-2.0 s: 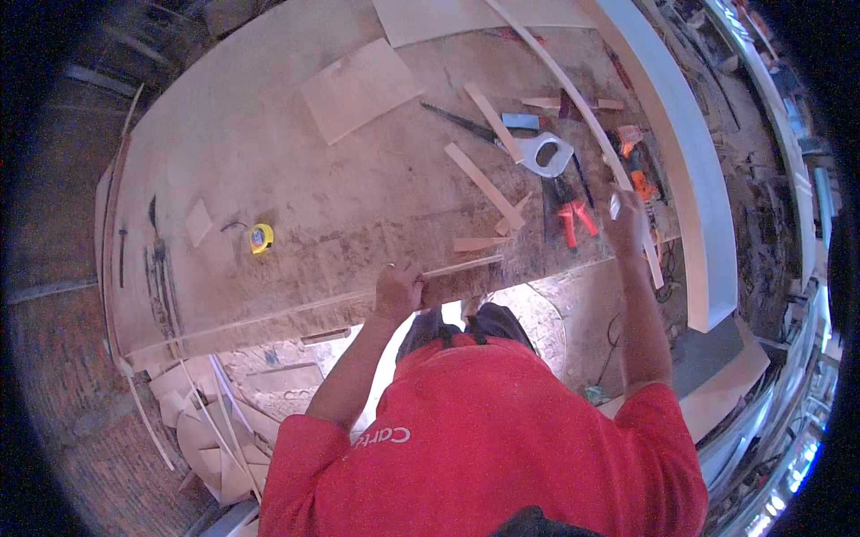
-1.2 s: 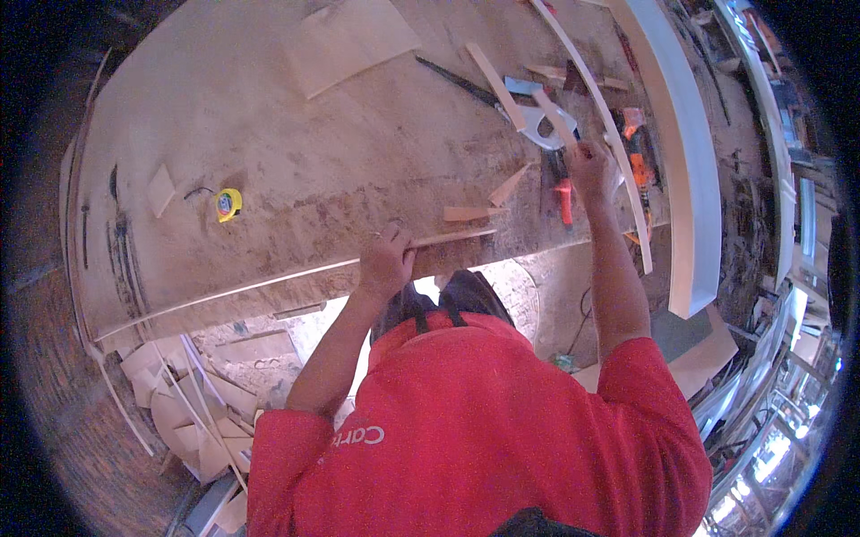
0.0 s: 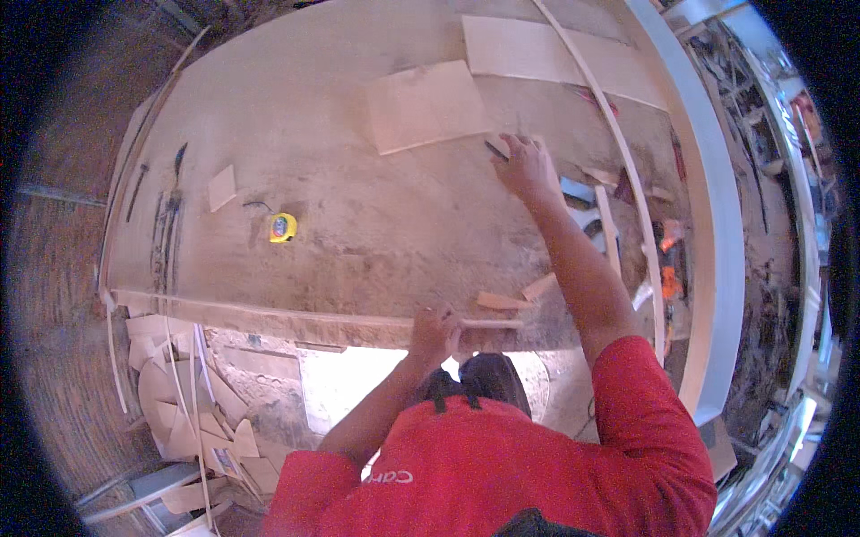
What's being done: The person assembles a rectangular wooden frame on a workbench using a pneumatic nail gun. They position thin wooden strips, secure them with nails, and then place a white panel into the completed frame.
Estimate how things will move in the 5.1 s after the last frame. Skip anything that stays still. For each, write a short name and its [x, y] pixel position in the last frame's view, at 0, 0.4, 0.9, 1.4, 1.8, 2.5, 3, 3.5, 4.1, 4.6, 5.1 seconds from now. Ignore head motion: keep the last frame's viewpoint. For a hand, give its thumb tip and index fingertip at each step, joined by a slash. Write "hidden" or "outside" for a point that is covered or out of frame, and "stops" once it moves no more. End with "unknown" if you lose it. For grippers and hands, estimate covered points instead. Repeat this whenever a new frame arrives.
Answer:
long thin wooden strip: [302, 315] [323, 308] [326, 312] [330, 313] [320, 315] [323, 311] [318, 310] [324, 310] [332, 309] [410, 333] [418, 306]
short wooden strip: [609, 231] [609, 231] [609, 231] [609, 231] [616, 227] [532, 237] [508, 246] [507, 250] [506, 257] [502, 252] [510, 251]
square plywood panel: [426, 106] [411, 93] [314, 84] stops
wooden wedge offcut: [539, 287] [545, 279] [552, 268] [558, 258] [570, 267] stops
pointed wooden wedge offcut: [501, 301] [501, 301] [501, 301] [507, 287] [555, 294] stops
left hand: [458, 327]/[456, 322] [469, 327]/[468, 324] [459, 325]/[458, 320] [448, 323]/[443, 319] [446, 321]/[442, 316] [476, 324]/[474, 316] [474, 316]/[473, 306] [482, 318]/[497, 308] [481, 316]/[498, 307] [475, 309]/[490, 297] [491, 299]/[497, 297]
right hand: [493, 156]/[501, 136] [448, 126]/[448, 113] [510, 291]/[511, 275] [511, 296]/[510, 283] [594, 252]/[607, 243] [521, 270]/[532, 265] [499, 276]/[512, 267] [495, 275]/[508, 274] [492, 319]/[498, 311] [489, 305]/[495, 303] [491, 305]/[499, 303]

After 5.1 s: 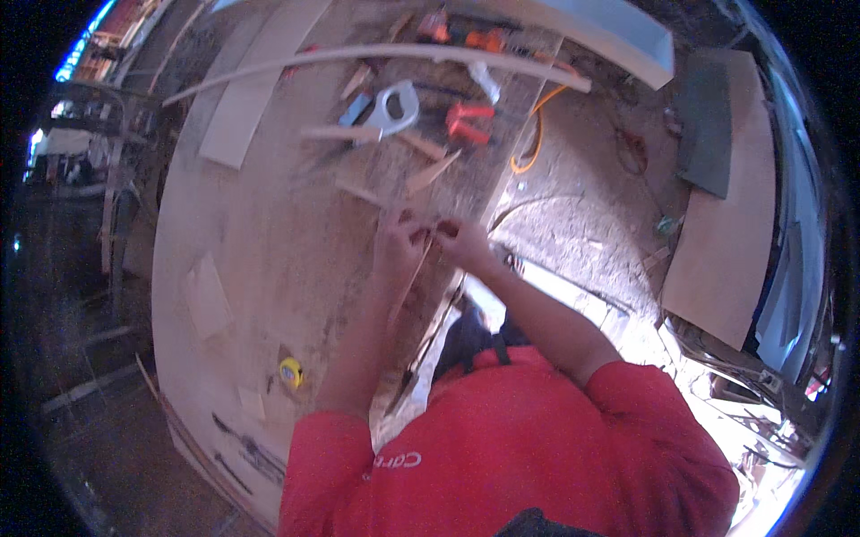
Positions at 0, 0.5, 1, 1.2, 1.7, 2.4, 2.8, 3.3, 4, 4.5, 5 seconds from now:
long thin wooden strip: [400, 302] [384, 333] [382, 338] [381, 339] [375, 342] [376, 352] [377, 353] [380, 341] [381, 333] [368, 351] [372, 357]
orange pneumatic nail gun: [464, 32] [464, 32] [464, 32] [464, 32] [464, 32] [464, 32] [464, 32] [464, 32] hidden hidden [620, 251]
right hand: [433, 234]/[439, 225] [435, 237]/[438, 226] [437, 239]/[439, 228] [436, 238]/[437, 228] [438, 239]/[439, 229] [435, 242]/[439, 227] [464, 250]/[467, 241] [481, 250]/[482, 244] [482, 38]/[481, 28] [563, 80]/[566, 67] [598, 274]/[609, 268]

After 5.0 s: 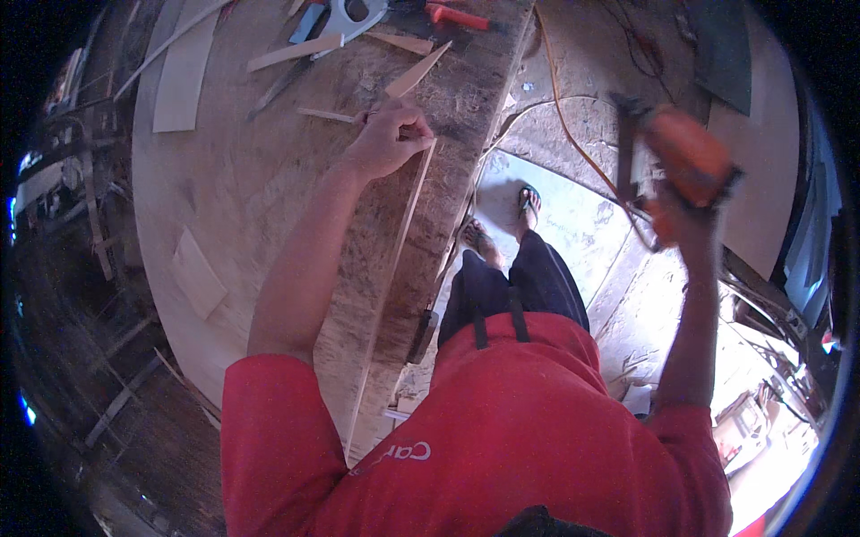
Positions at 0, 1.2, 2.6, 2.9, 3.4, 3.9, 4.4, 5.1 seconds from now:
orange pneumatic nail gun: [676, 164] [488, 197] stops
left hand: [427, 140]/[419, 136] [422, 140]/[419, 133] [421, 139]/[420, 104] [421, 137]/[420, 102] [417, 135]/[420, 107] [417, 124]/[417, 102] [411, 103]/[418, 81] [403, 105]/[411, 76]
right hand: [645, 190]/[655, 183] [479, 175]/[481, 189] [479, 178]/[474, 196] [485, 180]/[479, 195] [489, 178]/[479, 194] [479, 176]/[477, 190] stops

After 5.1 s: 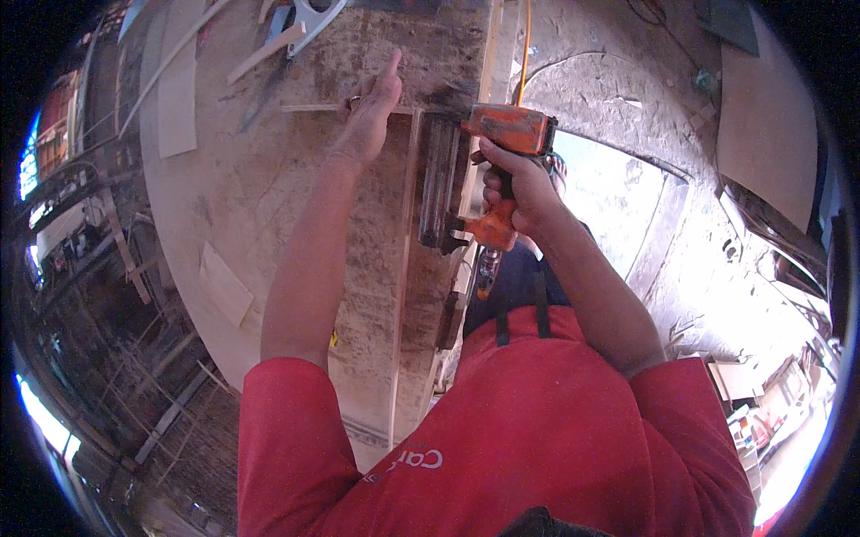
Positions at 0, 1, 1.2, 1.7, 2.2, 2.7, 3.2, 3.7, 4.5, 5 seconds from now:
long thin wooden strip: [402, 295] [402, 295] [402, 295] [402, 295] [402, 295] [402, 295] [402, 295] [402, 295] [404, 330] [423, 343]
short wooden strip: [341, 107] [342, 106] [341, 107] [340, 105] [335, 108] [312, 135] stops
long thin wooden strip: [195, 27] [195, 27] [195, 27] [195, 27] [195, 27] [195, 27] [195, 27] [195, 27] [100, 123] [183, 283]
orange pneumatic nail gun: [492, 161] [491, 157] [490, 158] [491, 156] [533, 152] hidden hidden outside outside outside
left hand: [387, 81]/[394, 52] [396, 82]/[396, 53] [397, 83]/[396, 51] [400, 81]/[400, 50] [405, 80]/[396, 52] [341, 205]/[327, 197] [482, 269]/[481, 271] [479, 282]/[474, 289] [401, 287]/[416, 278] [416, 299]/[434, 291]
right hand: [483, 142]/[483, 161] [484, 138]/[478, 157] [483, 139]/[478, 158] [484, 136]/[479, 154] [529, 128]/[521, 141] unknown

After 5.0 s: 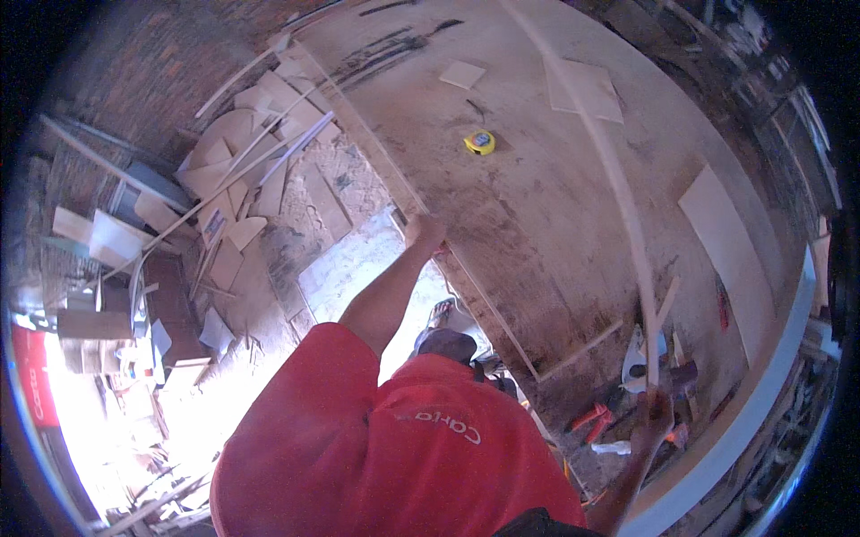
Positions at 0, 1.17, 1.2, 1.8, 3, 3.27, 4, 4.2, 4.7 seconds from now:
long thin wooden strip: [618, 181] [460, 138] [461, 140] [522, 190] [534, 197] [510, 173] [505, 169] [523, 196] [538, 205]
left hand: [443, 218]/[437, 231] [473, 204]/[463, 207] [473, 198]/[463, 201] [491, 185]/[492, 164] [509, 196]/[521, 189] [509, 206]/[520, 199] [523, 217]/[529, 210] [528, 234]/[528, 225] [564, 288]/[547, 280]
right hand: [644, 394]/[649, 395] [590, 294]/[592, 287] [589, 295]/[591, 289] [553, 251]/[559, 247] [623, 334]/[626, 326] [612, 338]/[618, 325] [610, 331]/[614, 341] [604, 332]/[608, 335] [599, 334]/[603, 336]

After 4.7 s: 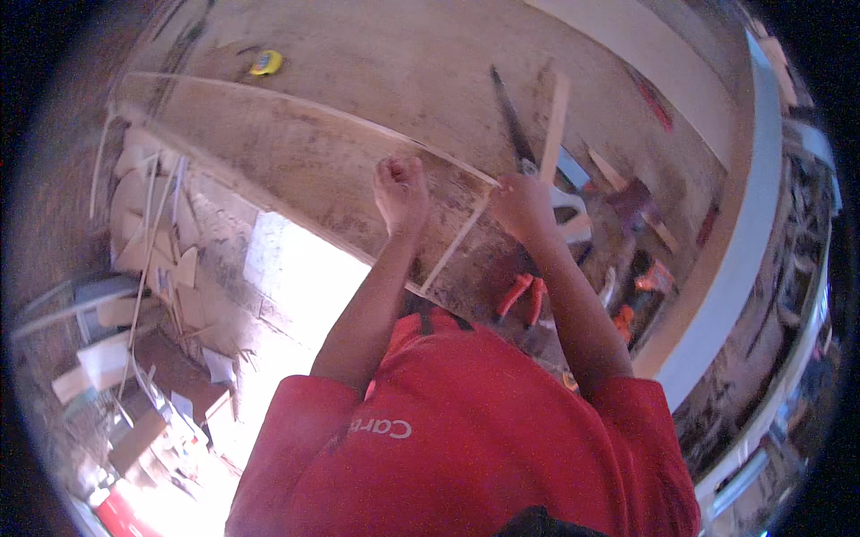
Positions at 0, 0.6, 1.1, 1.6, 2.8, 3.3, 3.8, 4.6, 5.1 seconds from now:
long thin wooden strip: [309, 103] [270, 99] [287, 80] [338, 87] [329, 95] [326, 95] [317, 91] [303, 89] [328, 96]
orange pneumatic nail gun: [642, 295] [642, 295] [642, 295] [642, 295] [642, 295] [642, 295] [638, 295] [585, 234] [606, 238]
red-handled pliers: [524, 289] [524, 289] [524, 289] [524, 289] [524, 289] [535, 278] [599, 249] hidden hidden
left hand: [417, 161]/[400, 162] [304, 89]/[294, 102] [324, 79]/[302, 81] [475, 189]/[463, 147] [446, 174]/[445, 149] [431, 193]/[430, 170] [442, 174]/[443, 153] [479, 189]/[491, 168] [474, 188]/[480, 159]
right hand: [491, 192]/[503, 192] [495, 189]/[508, 194] [499, 198]/[511, 204] [491, 198]/[504, 197] [621, 310]/[629, 314] [548, 284]/[561, 280] [625, 298]/[648, 294] [579, 263]/[586, 239] [528, 208]/[522, 186]

